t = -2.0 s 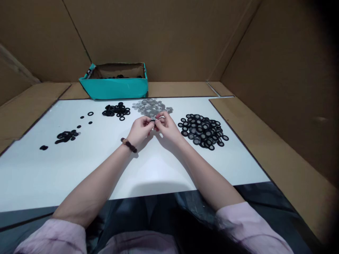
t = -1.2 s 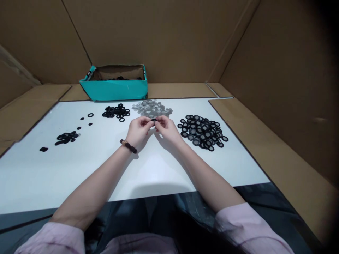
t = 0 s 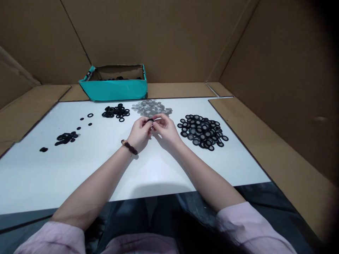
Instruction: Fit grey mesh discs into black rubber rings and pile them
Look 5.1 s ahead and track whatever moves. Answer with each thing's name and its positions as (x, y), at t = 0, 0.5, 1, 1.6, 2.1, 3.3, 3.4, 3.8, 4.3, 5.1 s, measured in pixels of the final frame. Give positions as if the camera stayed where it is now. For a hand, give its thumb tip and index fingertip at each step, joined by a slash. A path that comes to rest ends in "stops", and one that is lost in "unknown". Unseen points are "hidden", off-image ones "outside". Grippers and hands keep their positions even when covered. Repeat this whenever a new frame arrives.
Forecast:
black rubber ring with grey mesh: (151, 121) (151, 121) (154, 127) (152, 121) (155, 127) (156, 128) (162, 120) hidden hidden hidden
black rubber ring: (121, 120) (121, 120) (121, 120) (121, 120) (121, 120) (121, 120) (121, 120) (121, 120) (138, 119) (158, 120)
left hand: (154, 122)/(152, 124) (154, 123)/(153, 125) (157, 131)/(157, 132) (156, 124)/(154, 126) (159, 131)/(157, 132) (156, 130)/(154, 133) (148, 122)/(147, 125) (120, 119)/(115, 118) (137, 121)/(136, 120) (145, 114)/(147, 112)
right hand: (153, 123)/(153, 120) (154, 122)/(153, 120) (156, 128)/(152, 124) (156, 124)/(153, 121) (157, 128)/(150, 130) (158, 124)/(152, 126) (166, 117)/(160, 119) (187, 116)/(182, 117) (158, 122)/(157, 122) (160, 119)/(160, 122)

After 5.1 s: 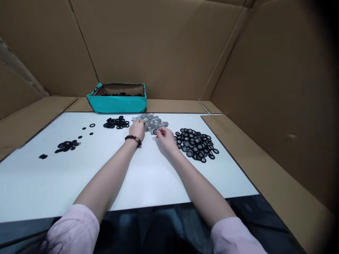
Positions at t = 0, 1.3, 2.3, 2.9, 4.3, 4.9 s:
black rubber ring: (155, 132) (154, 134) (154, 137) (153, 142) (155, 138) (155, 137)
grey mesh disc: hidden (154, 132) (154, 134) (152, 139) (155, 136) (155, 135)
left hand: (143, 126)/(145, 124) (155, 134)/(152, 135) (153, 135)/(151, 138) (153, 142)/(150, 143) (157, 136)/(152, 139) (152, 133)/(153, 137)
right hand: (157, 131)/(157, 134) (157, 134)/(158, 136) (153, 135)/(157, 140) (148, 134)/(155, 142) (152, 132)/(158, 140) (155, 135)/(159, 140)

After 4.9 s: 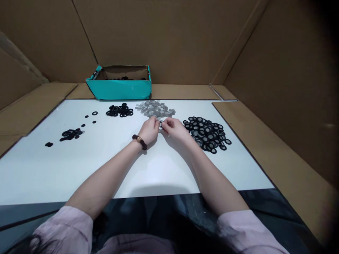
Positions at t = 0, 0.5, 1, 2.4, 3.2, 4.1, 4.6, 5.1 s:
black rubber ring: (160, 126) (163, 128) (160, 127) (161, 130) (159, 120) stops
left hand: (158, 121)/(158, 125) (162, 128)/(159, 131) (160, 124)/(155, 128) (160, 131)/(157, 132) (161, 123)/(157, 125) (159, 120)/(158, 122) stops
right hand: (161, 124)/(164, 129) (159, 120)/(165, 129) (160, 123)/(164, 130) (158, 125)/(165, 131) (160, 122)/(160, 120) stops

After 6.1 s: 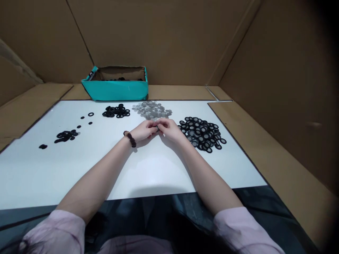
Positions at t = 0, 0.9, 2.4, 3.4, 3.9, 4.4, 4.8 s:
left hand: (158, 130)/(157, 129) (157, 132)/(156, 133) (108, 114)/(109, 113) (156, 117)/(158, 117) (143, 115)/(145, 116) (149, 119)/(153, 117) (155, 121)/(157, 118)
right hand: (157, 127)/(153, 126) (156, 127)/(152, 128) (172, 119)/(169, 120) (163, 117)/(162, 119) (166, 118)/(167, 122) (160, 120)/(162, 122) (159, 120)/(160, 122)

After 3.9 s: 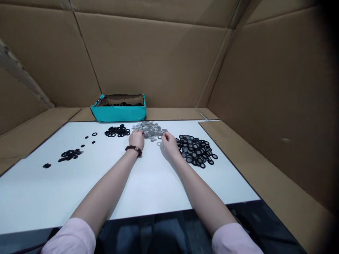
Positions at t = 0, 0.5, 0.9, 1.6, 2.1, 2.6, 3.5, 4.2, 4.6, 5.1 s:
black rubber ring: (163, 136) (157, 138) (157, 139) (158, 138) (158, 144) (157, 143) (156, 144) (157, 146) (157, 146) (156, 143)
grey mesh disc: hidden (149, 136) (155, 138) (157, 137) (158, 142) stops
left hand: (142, 134)/(144, 135) (148, 137)/(151, 136) (153, 139)/(155, 136) (155, 139)/(155, 141) (156, 142)/(157, 143) (155, 141)/(154, 144) (157, 144)/(152, 147) (156, 145)/(153, 148) (156, 147)/(151, 149) (156, 144)/(151, 146)
right hand: (163, 137)/(164, 140) (158, 138)/(160, 140) (157, 139)/(158, 140) (159, 139)/(159, 142) (158, 143)/(159, 144) (158, 143)/(160, 146) (155, 140)/(160, 147) (155, 143)/(160, 148) (152, 142)/(159, 148) (155, 140)/(158, 144)

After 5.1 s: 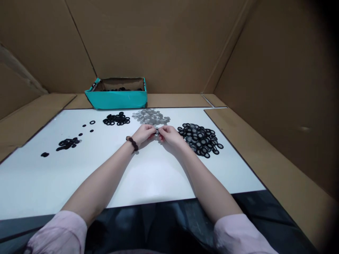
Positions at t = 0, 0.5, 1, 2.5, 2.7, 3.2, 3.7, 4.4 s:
black rubber ring: (157, 132) (158, 130) (155, 129) (167, 126) (184, 123) hidden hidden hidden
grey mesh disc: (157, 131) (158, 130) (155, 128) (167, 126) (184, 123) hidden hidden hidden
left hand: (157, 133)/(152, 135) (159, 134)/(152, 134) (158, 131)/(153, 132) (156, 129)/(154, 130) (125, 118)/(127, 118) (110, 119)/(111, 120) (159, 123)/(162, 123) (150, 123)/(150, 121)
right hand: (156, 128)/(160, 133) (156, 130)/(156, 130) (156, 131)/(156, 128) (172, 125)/(165, 125) (187, 123)/(182, 122) (179, 121)/(176, 123) (160, 124)/(160, 126) (164, 125)/(165, 129)

